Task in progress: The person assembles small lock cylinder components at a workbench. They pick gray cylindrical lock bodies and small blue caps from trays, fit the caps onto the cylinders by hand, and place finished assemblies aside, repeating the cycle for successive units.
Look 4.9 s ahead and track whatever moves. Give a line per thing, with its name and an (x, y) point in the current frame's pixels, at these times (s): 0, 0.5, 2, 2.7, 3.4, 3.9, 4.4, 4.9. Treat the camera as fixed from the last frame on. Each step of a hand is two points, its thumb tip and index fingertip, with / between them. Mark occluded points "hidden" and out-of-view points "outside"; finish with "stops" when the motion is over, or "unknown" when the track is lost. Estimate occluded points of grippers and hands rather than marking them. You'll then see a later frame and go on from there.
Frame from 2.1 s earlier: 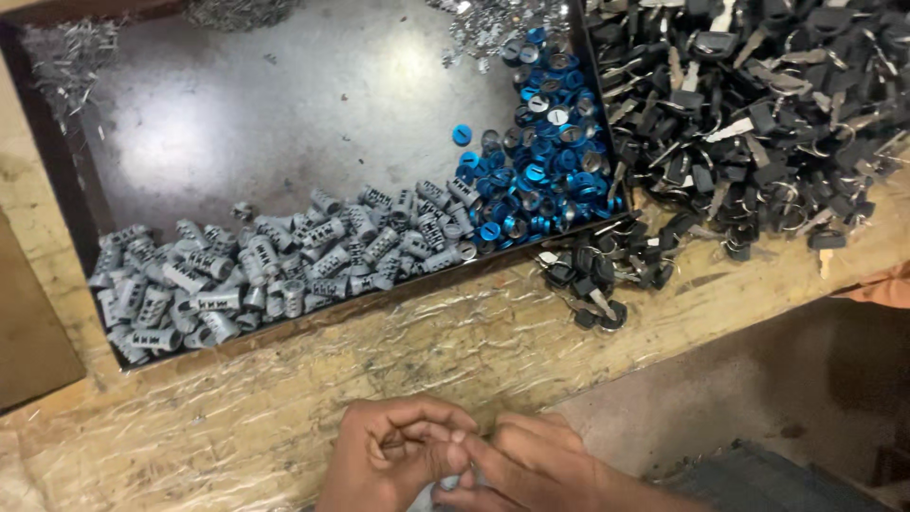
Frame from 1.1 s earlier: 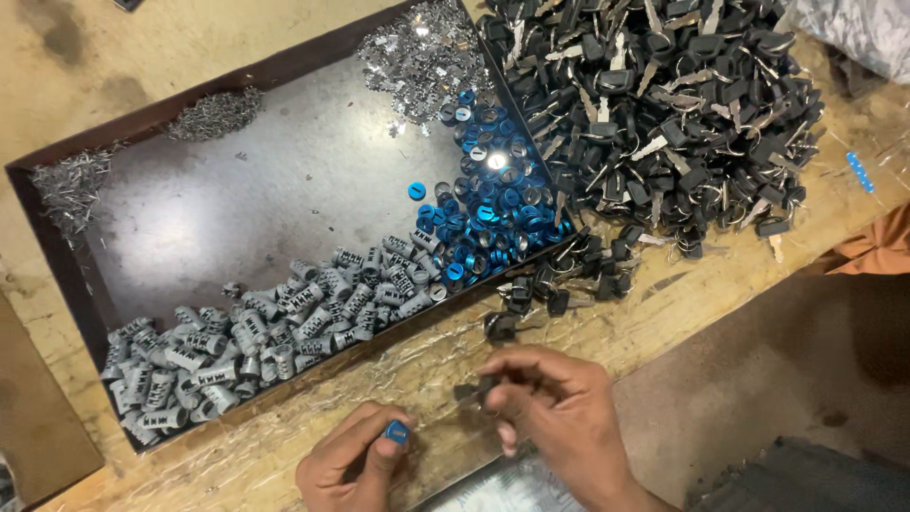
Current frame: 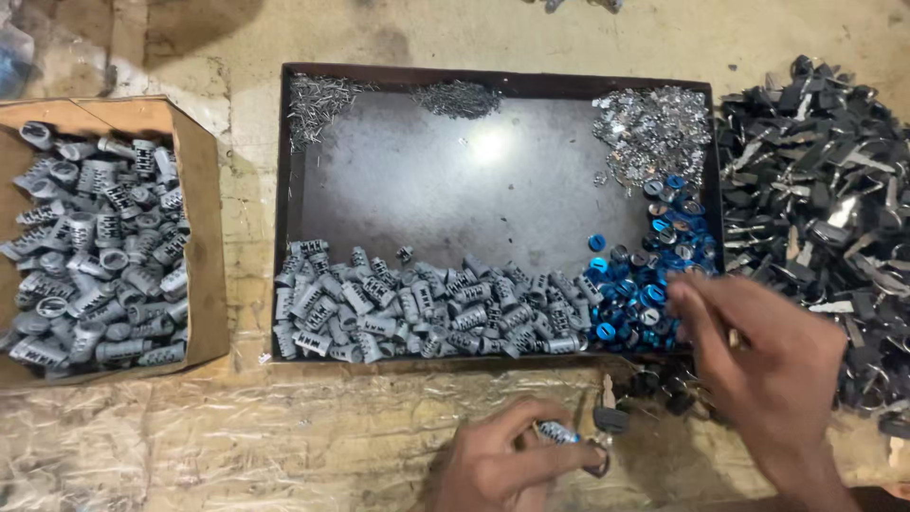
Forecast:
gray lock cylinder with blue cap: (555, 434) (498, 421) (487, 407) stops
pair of black-headed keys: (607, 427) (524, 411) stops
left hand: (545, 454)/(585, 450) (476, 421)/(473, 406) (474, 410)/(476, 423) (520, 436)/(507, 436) (465, 396)/(467, 411) (497, 402)/(492, 415) (479, 408)/(475, 418) (467, 393)/(468, 404)
right hand: (682, 299)/(682, 282) (639, 199)/(625, 186) (548, 181)/(554, 191) (582, 424)/(590, 423) (465, 225)/(461, 216) (382, 167)/(378, 156) (398, 156)/(392, 152) (404, 165)/(355, 164)

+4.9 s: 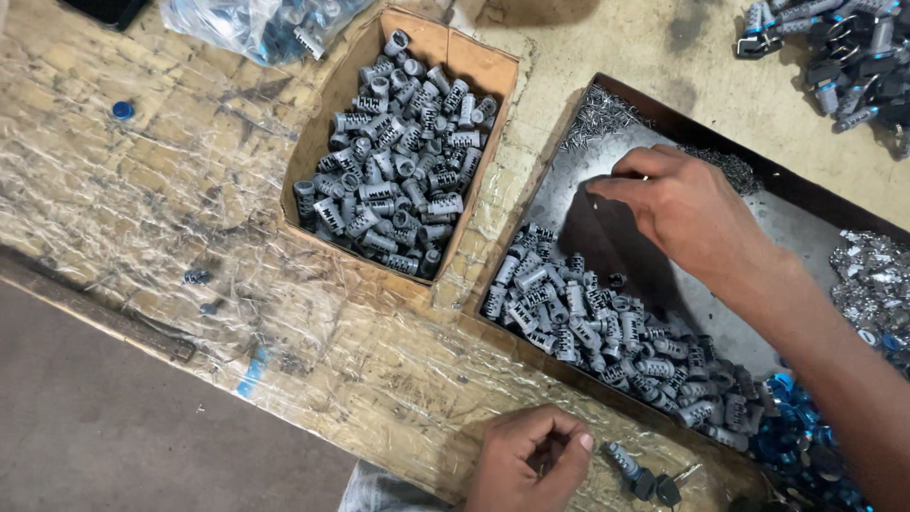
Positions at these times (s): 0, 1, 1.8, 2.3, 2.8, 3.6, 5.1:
gray lock cylinder: hidden hidden hidden (777, 334) outside outside (582, 481)
left hand: (586, 438)/(581, 448) (623, 455)/(635, 467) (603, 506)/(614, 509) (591, 478)/(590, 489) (654, 490)/outside outside (580, 472)/(578, 466)
right hand: (633, 208)/(593, 187) (607, 437)/(610, 419) outside/(607, 495) (750, 336)/(763, 301) outside/(689, 494) outside/(666, 511) (776, 362)/(792, 336)

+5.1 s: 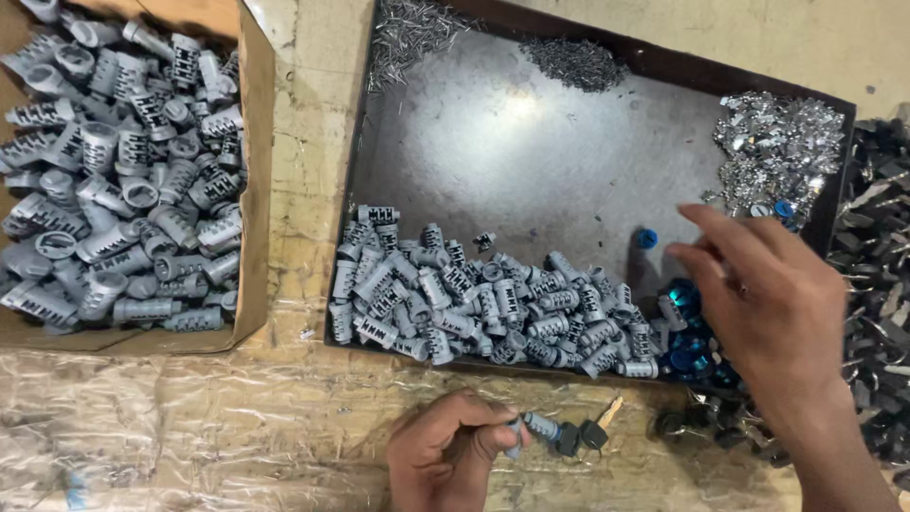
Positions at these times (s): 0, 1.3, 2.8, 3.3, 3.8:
gray lock cylinder: (513, 434) (532, 504) hidden (542, 476) (702, 84)
blue lock cap: (646, 239) (533, 484) hidden (550, 469) hidden
pair of black-headed keys: hidden outside (546, 448) (572, 464) (689, 146)
left hand: (509, 426)/(507, 420) (552, 510)/(550, 484) (533, 483)/(513, 494) (530, 446)/(512, 501) (478, 402)/(499, 453)
right hand: (671, 254)/(682, 221) outside (539, 470)/(572, 468) (579, 485)/(600, 468) (732, 146)/(697, 165)

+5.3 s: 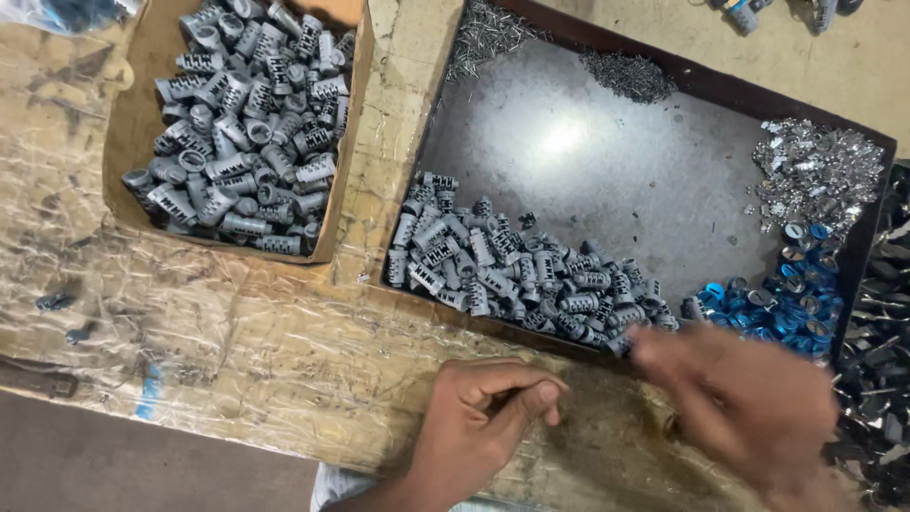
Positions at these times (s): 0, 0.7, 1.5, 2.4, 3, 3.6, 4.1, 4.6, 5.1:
left hand: (554, 394)/(563, 394) (521, 384)/(524, 393) (587, 429)/(584, 433) (542, 394)/(533, 399) (528, 390)/(524, 402) (586, 405)/(598, 412) (576, 416)/(587, 424) (541, 396)/(550, 396) (526, 374)/(529, 383)
right hand: (646, 345)/(643, 329) (687, 194)/(684, 197) (621, 442)/(609, 432) (520, 130)/(504, 111) (529, 126)/(529, 117) (602, 436)/(613, 449) (577, 449)/(596, 437) (577, 412)/(561, 399) (545, 182)/(542, 153)

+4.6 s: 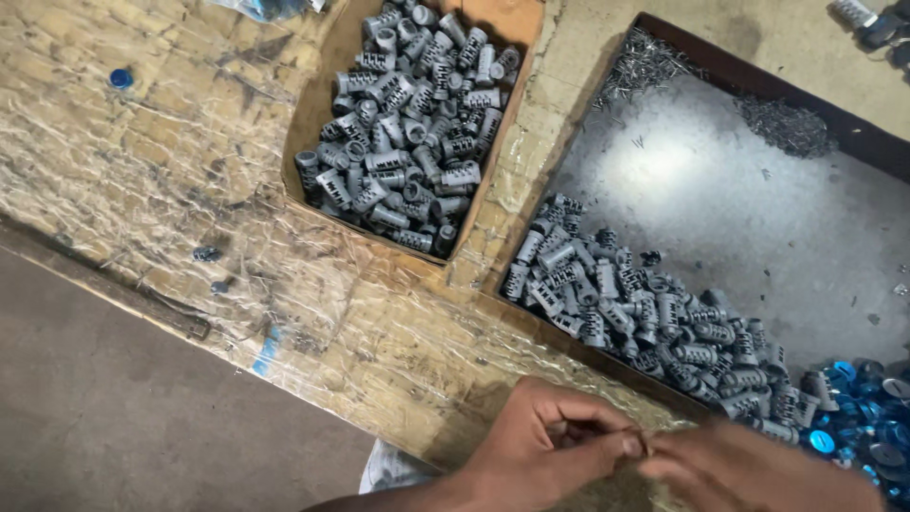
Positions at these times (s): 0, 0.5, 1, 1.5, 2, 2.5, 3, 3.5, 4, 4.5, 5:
gray lock cylinder: hidden (669, 203) (687, 485) (670, 507) (662, 511) (604, 460) (590, 448) (610, 466) (583, 496) outside (531, 453)
blue lock cap: hidden hidden hidden hidden hidden hidden hidden (799, 455) (678, 480) outside outside
left hand: (634, 443)/(642, 445) (610, 413)/(611, 424) (665, 471)/(668, 493) (679, 506)/outside outside/(666, 506) (603, 451)/(600, 448) (596, 438)/(589, 432) (615, 453)/(605, 447) (586, 492)/(582, 481) outside outside/(567, 507)
right hand: (650, 464)/(631, 445) (669, 222)/(669, 192) (687, 498)/(697, 454) outside/(684, 500) outside/(663, 504) (856, 423)/(872, 412) (863, 300)/(879, 303) (832, 494)/(813, 449) outside/(759, 502) outside outside

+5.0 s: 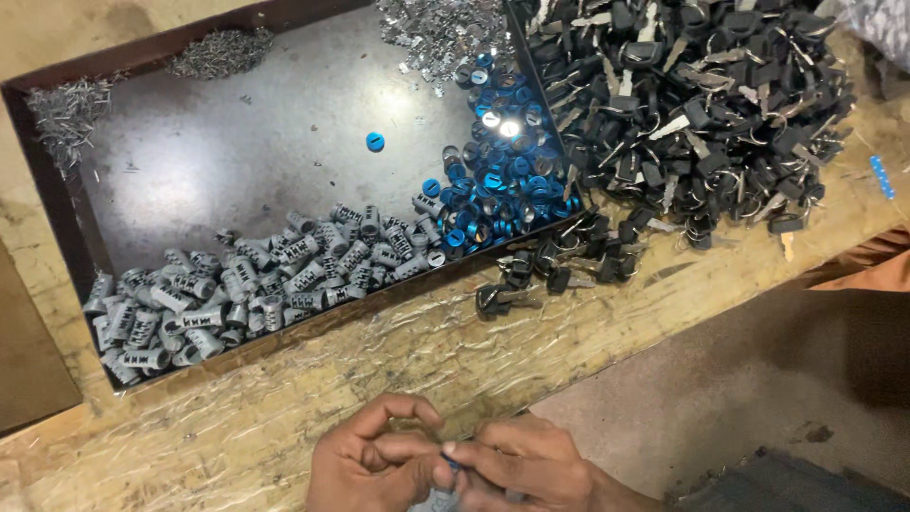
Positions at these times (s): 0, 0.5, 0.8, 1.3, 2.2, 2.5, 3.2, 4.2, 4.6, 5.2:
gray lock cylinder: (377, 417) (337, 416) (319, 416) (331, 404) (355, 384) (366, 382) (435, 371) (401, 371) (384, 371) (384, 371)
blue lock cap: (454, 464) (431, 436) (322, 409) (334, 399) (361, 378) (377, 372) (442, 367) (408, 364) (391, 362) (391, 362)
pair of black-headed keys: hidden hidden hidden hidden (472, 326) (488, 298) (474, 343) (449, 348) (404, 355) (404, 355)
handful of black-headed keys: (768, 210) (768, 210) (768, 210) (653, 249) (514, 273) stops
left hand: (442, 462)/(439, 423) (436, 442)/(442, 416) (323, 413)/(331, 397) (331, 408)/(340, 391) (364, 372)/(372, 363) (384, 377)/(392, 364) (389, 382)/(395, 371) (400, 369)/(412, 363) (373, 357)/(375, 360) (375, 355)/(383, 365)
right hand: (472, 482)/(461, 453) (482, 461)/(465, 430) (826, 181)/(857, 142) (591, 282)/(619, 256) (505, 332)/(507, 284) (519, 316)/(518, 316) (506, 356)/(507, 361) (472, 357)/(467, 337) (352, 54)/(346, 37) (366, 73)/(377, 90)

